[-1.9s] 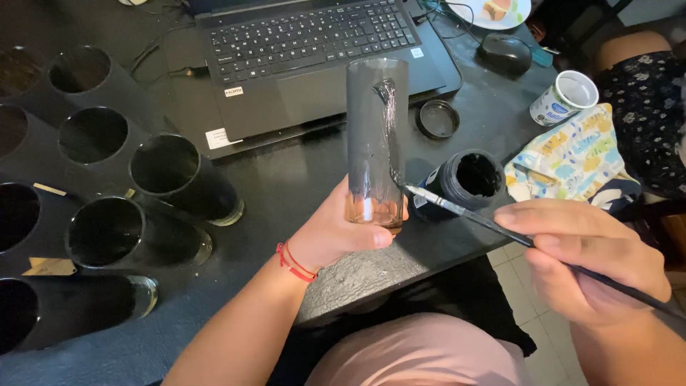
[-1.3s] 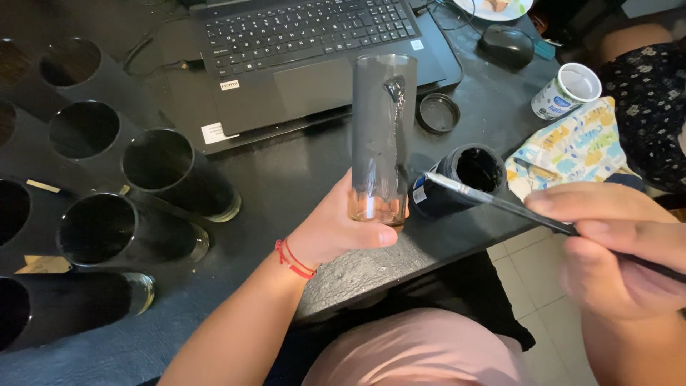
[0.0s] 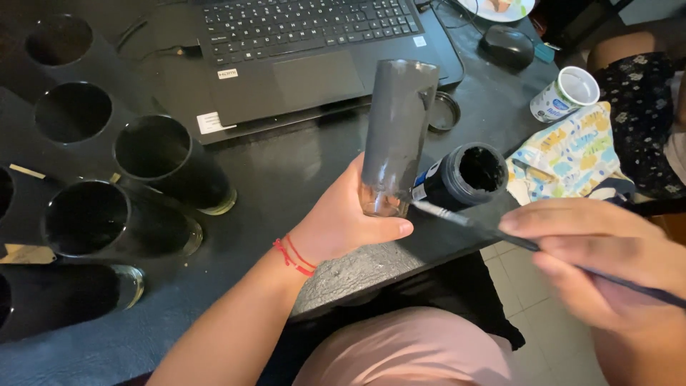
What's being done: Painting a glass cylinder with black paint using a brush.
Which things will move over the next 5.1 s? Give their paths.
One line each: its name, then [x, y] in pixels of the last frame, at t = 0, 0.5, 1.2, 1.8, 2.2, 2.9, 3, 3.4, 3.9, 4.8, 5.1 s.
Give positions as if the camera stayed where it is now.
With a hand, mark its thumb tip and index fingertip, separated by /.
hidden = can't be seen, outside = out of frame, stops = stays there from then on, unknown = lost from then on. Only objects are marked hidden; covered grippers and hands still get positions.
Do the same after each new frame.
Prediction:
tall glass painted black: [397, 139] [405, 139] [406, 134] [412, 137] [413, 138] [414, 138] [414, 138] [412, 151] stops
black-handled paintbrush: [549, 251] [553, 240] [532, 267] [563, 242] [569, 206] [562, 250] [562, 249] [644, 188] [609, 228] [613, 240] [581, 271]
left hand: [407, 226]/[400, 174] [409, 222]/[400, 163] [404, 211]/[391, 157] [404, 213]/[384, 150] [407, 216]/[393, 155] [406, 217]/[402, 160] [406, 218]/[400, 162] [385, 229]/[405, 191] [385, 231]/[412, 210] [386, 230]/[405, 197] [387, 227]/[408, 187]
right hand: [545, 260]/[549, 246] [530, 241]/[532, 227] [514, 264]/[504, 242] [546, 241]/[548, 223] [566, 205]/[580, 198] [565, 262]/[573, 240] [540, 250]/[549, 231] outside [605, 232]/[624, 221] [622, 255]/[634, 229] [577, 282]/[569, 262]

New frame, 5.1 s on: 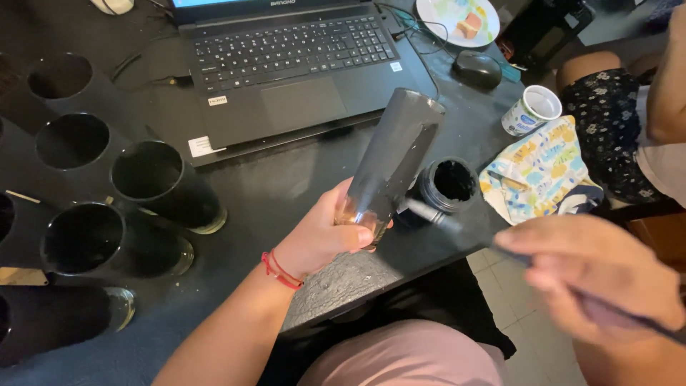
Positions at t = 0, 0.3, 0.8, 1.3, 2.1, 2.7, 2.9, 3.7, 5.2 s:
tall glass painted black: [392, 167] [391, 166] [396, 161] [394, 162] [395, 164] [396, 184] [401, 189] stops
black-handled paintbrush: [541, 266] [532, 273] [555, 248] [548, 231] [515, 277] [615, 254] [615, 240] [631, 211] [629, 245]
left hand: [370, 236]/[388, 198] [370, 233]/[388, 197] [384, 234]/[389, 184] [385, 230]/[385, 176] [386, 231]/[385, 180] [365, 248]/[390, 229] [365, 252]/[386, 247] [365, 253]/[390, 247] [374, 255]/[394, 224]
right hand: [540, 277]/[530, 259] [516, 274]/[522, 258] [549, 257]/[551, 238] [537, 241]/[532, 223] [511, 280]/[492, 268] [625, 262]/[644, 251] [648, 261]/[682, 258] [633, 216]/[670, 222] [626, 258]/[666, 261]

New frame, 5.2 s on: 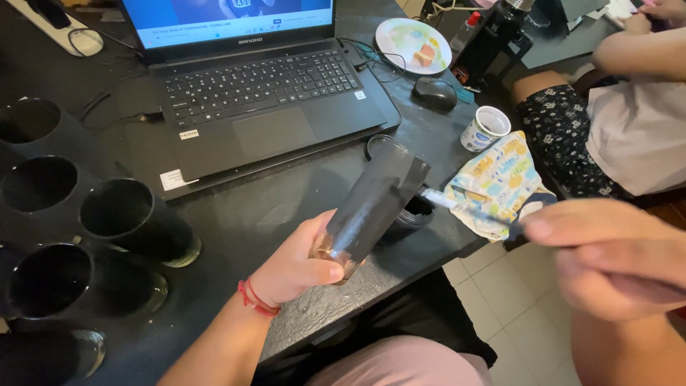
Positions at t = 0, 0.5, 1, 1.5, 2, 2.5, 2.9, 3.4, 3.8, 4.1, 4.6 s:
tall glass painted black: [371, 208] [369, 201] [369, 196] [370, 200] [371, 202] [373, 203] [376, 204] [375, 201] [355, 188] [362, 180] [318, 159]
black-handled paintbrush: [563, 243] [554, 215] [522, 248] [540, 222] [554, 230] [556, 224] [564, 220] [559, 225] [537, 253] [523, 266] [519, 254]
left hand: [344, 271]/[363, 241] [354, 264]/[366, 221] [357, 256]/[361, 205] [357, 258]/[348, 198] [358, 261]/[358, 206] [359, 262]/[351, 204] [360, 261]/[352, 204] [359, 262]/[350, 203] [344, 251]/[342, 188] [348, 249]/[342, 193] [320, 224]/[326, 192]
right hand: [563, 255]/[592, 254] [549, 219]/[575, 222] [551, 264]/[527, 245] [545, 233]/[544, 222] [550, 241]/[567, 235] [545, 214]/[562, 220] [557, 212]/[582, 218] [561, 247]/[557, 230] [574, 272]/[552, 242] [553, 298]/[572, 292] [564, 282]/[586, 276]

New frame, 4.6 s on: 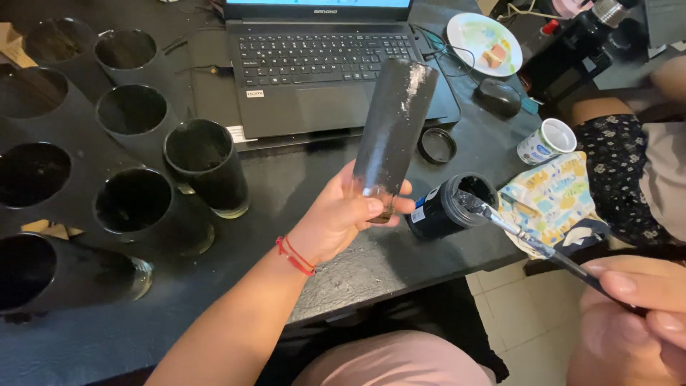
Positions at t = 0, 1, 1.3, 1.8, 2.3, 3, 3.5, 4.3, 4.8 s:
tall glass painted black: [393, 139] [408, 155] [411, 155] [414, 157] [412, 153] [407, 143] [410, 142] [396, 137] [391, 131]
black-handled paintbrush: [584, 276] [565, 263] [576, 227] [565, 249] [541, 240] [545, 215] [527, 224] [546, 260] [561, 263]
left hand: [384, 204]/[392, 174] [382, 224]/[400, 188] [388, 224]/[405, 185] [393, 227]/[410, 181] [396, 224]/[401, 184] [396, 211]/[383, 161] [395, 211]/[379, 162] [393, 203]/[373, 155] [396, 202]/[373, 166]
right hand: [633, 313]/[662, 312] [558, 282]/[594, 277] [581, 230]/[600, 239] [571, 276]/[580, 264] [514, 238]/[520, 223] [518, 213]/[536, 220] [508, 220]/[514, 221] [572, 292]/[532, 232] [594, 312]/[568, 249]

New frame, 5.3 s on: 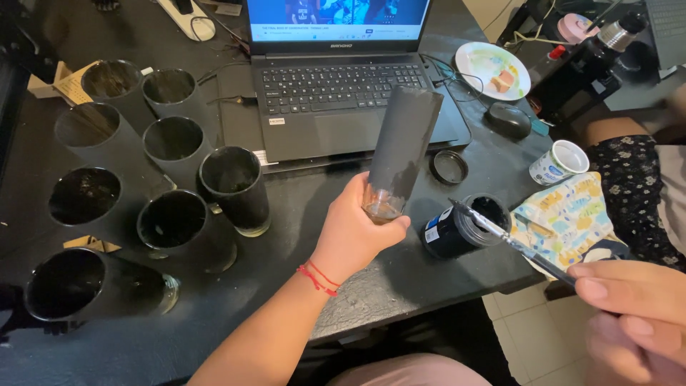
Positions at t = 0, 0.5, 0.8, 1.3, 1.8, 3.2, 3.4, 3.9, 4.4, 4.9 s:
tall glass painted black: [402, 154] [403, 155] [403, 156] [403, 155] [403, 155] [404, 153] [407, 153] [413, 158] stops
black-handled paintbrush: [577, 285] [571, 288] [578, 288] [567, 294] [566, 294] [532, 261] [512, 266] [523, 249] [490, 281] [467, 278]
left hand: [404, 220]/[391, 187] [405, 221]/[391, 188] [404, 222]/[390, 190] [404, 222]/[391, 191] [404, 222]/[390, 189] [405, 221]/[394, 206] [407, 220]/[396, 205] [407, 223]/[388, 188] [396, 221]/[375, 180] [397, 222]/[375, 183]
right hand: [632, 330]/[587, 283] [619, 339]/[596, 285] [650, 346]/[638, 315] [612, 348]/[586, 286] [604, 337]/[584, 287] [537, 273]/[505, 239] [502, 266]/[504, 265] [510, 270]/[513, 257] [476, 297]/[472, 279] [457, 287]/[465, 285]

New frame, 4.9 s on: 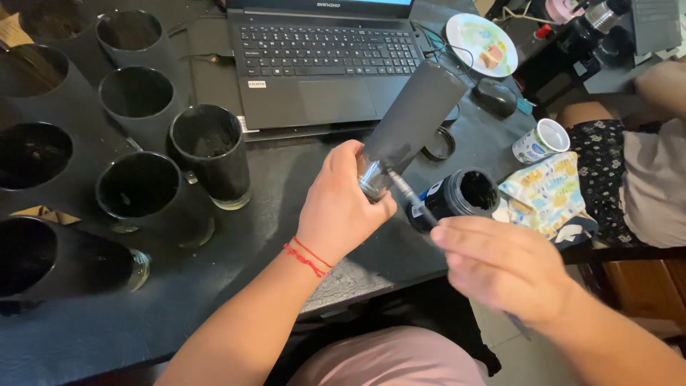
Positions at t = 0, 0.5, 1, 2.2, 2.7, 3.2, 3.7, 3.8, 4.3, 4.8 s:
tall glass painted black: [409, 131] [410, 132] [400, 127] [393, 126] [393, 125] [392, 127] [391, 127] [394, 128] stops
black-handled paintbrush: [457, 253] [476, 257] [550, 258] [557, 261] [555, 261] [554, 261] [571, 234] [581, 240] [554, 266] [558, 264]
left hand: [385, 197]/[363, 155] [388, 198]/[365, 155] [389, 194]/[365, 159] [394, 194]/[375, 179] stops
right hand: [446, 262]/[455, 259] [466, 275]/[474, 266] [552, 262]/[549, 244] [569, 274]/[587, 287] [560, 276]/[581, 282] [580, 285]/[566, 240] [644, 273]/[602, 234] [623, 286]/[646, 286] [562, 288]/[565, 240] [575, 274]/[586, 283]

